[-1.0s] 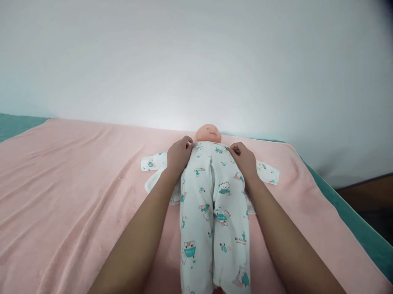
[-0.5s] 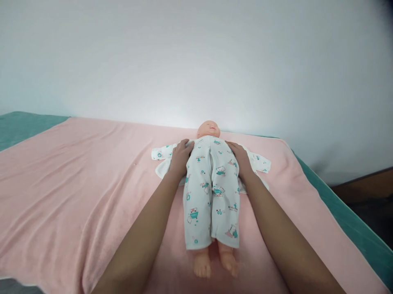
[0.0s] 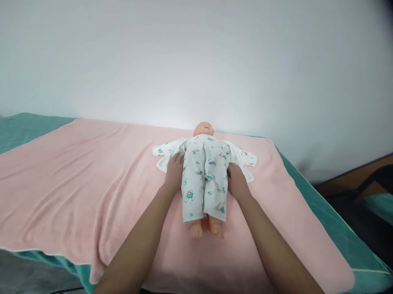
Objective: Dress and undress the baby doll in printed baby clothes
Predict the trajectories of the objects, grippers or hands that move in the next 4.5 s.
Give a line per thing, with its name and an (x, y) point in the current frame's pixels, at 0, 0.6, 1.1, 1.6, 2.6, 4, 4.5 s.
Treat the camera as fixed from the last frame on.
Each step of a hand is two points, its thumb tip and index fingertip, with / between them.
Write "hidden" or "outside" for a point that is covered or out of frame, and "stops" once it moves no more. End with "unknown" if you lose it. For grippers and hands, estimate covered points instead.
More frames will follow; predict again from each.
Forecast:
white and teal printed baby pants: (205, 173) (206, 173) (210, 178) (204, 177) (205, 179) (205, 188) (204, 186)
left hand: (190, 168)/(191, 160) (187, 179)/(191, 175) (184, 213)/(190, 202) (182, 224)/(183, 223) (205, 225)/(209, 221) (181, 234)/(187, 221) (180, 237)/(179, 241)
right hand: (224, 173)/(220, 169) (227, 185)/(219, 183) (230, 205)/(221, 199) (203, 219)/(196, 213) (225, 228)/(220, 209) (228, 251)/(216, 229) (207, 236)/(206, 240)

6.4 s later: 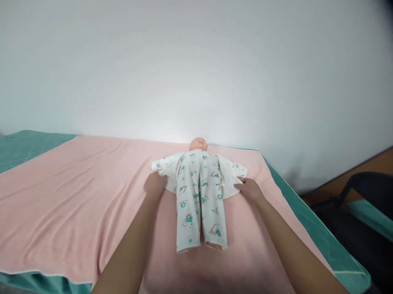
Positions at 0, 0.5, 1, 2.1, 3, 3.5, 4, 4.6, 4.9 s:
white and teal printed baby shirt: (171, 169) (198, 164) (199, 168) (200, 168) (200, 170) (200, 169) stops
left hand: (166, 176)/(162, 177) (201, 184)/(199, 188) (195, 148)/(196, 149) (199, 147)/(200, 148) (199, 151)/(198, 145) (198, 150)/(199, 149) (194, 150)/(197, 149) (197, 158)/(200, 157) (198, 159)/(200, 158)
right hand: (236, 185)/(238, 185) (218, 192)/(214, 194) (199, 148)/(205, 155) (202, 146)/(201, 146) (199, 152)/(199, 148) (201, 150)/(200, 148) (202, 150)/(200, 148) (201, 162)/(202, 162) (202, 157)/(201, 160)

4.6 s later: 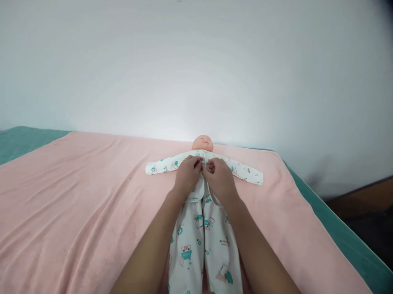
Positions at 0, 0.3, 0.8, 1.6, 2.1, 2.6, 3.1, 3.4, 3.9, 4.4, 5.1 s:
left hand: (200, 163)/(205, 161) (202, 164)/(205, 163) (201, 164)/(202, 160) (201, 166)/(202, 161) (204, 165)/(202, 159) (198, 166)/(200, 165) (202, 179)/(206, 182) (207, 177)/(208, 180) (210, 175)/(207, 177) (208, 175)/(206, 177) (209, 177)/(207, 172)
right hand: (205, 168)/(207, 168) (207, 162)/(206, 165) (206, 165)/(206, 162) (205, 169)/(203, 164) (201, 170)/(202, 163) (207, 175)/(206, 165) (208, 180)/(217, 187) (210, 176)/(212, 180) (210, 177)/(212, 175) (209, 180)/(209, 176) (206, 187)/(202, 173)

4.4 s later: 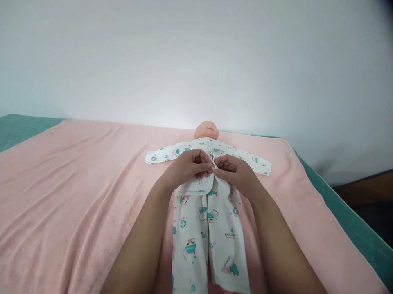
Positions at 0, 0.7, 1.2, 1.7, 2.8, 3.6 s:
white and teal printed baby shirt: (211, 174) (211, 164) (209, 161) (211, 178) (212, 192) (214, 174)
left hand: (214, 166)/(211, 167) (214, 168)/(212, 162) (206, 177)/(206, 172) (199, 180)/(199, 187) (180, 206)/(177, 205) (171, 186)/(171, 180)
right hand: (214, 171)/(214, 166) (210, 178)/(206, 163) (215, 190)/(205, 169) (217, 171)/(212, 167) (243, 212)/(240, 205) (252, 184)/(249, 178)

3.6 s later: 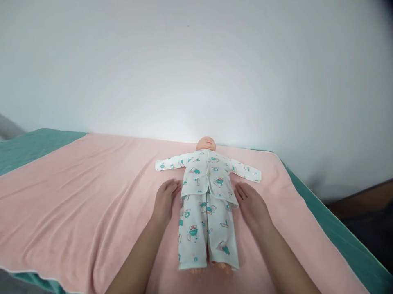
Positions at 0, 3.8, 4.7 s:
white and teal printed baby shirt: (208, 173) (208, 173) (207, 161)
bundle of cream baby clothes: hidden (311, 233) (287, 203)
left hand: (178, 186)/(178, 182) (191, 185)/(196, 178) (205, 150)/(208, 145)
right hand: (242, 185)/(241, 182) (289, 212)/(290, 191) (209, 149)/(208, 147)

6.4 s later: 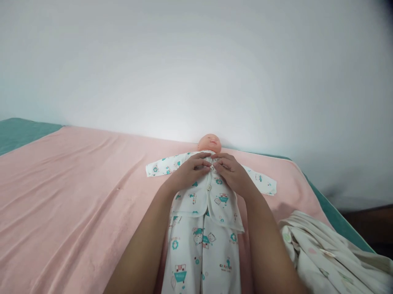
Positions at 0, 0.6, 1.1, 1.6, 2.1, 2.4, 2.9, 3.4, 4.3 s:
white and teal printed baby shirt: (208, 187) (208, 187) (205, 194) (180, 168) (187, 160) (176, 175) (170, 182) (170, 187) (172, 188)
left hand: (211, 168)/(217, 170) (214, 169)/(219, 168) (208, 186)/(214, 188) (179, 154)/(180, 161) (183, 161)/(187, 154) (168, 160)/(173, 156) (171, 163)/(172, 159) (168, 163)/(173, 156) (165, 167)/(168, 156)
right hand: (215, 164)/(213, 170) (222, 161)/(219, 168) (209, 176)/(207, 185) (248, 161)/(242, 161) (233, 171)/(224, 160) (248, 174)/(238, 166) (180, 166)/(179, 161) (180, 166)/(174, 161) (182, 163)/(176, 159)

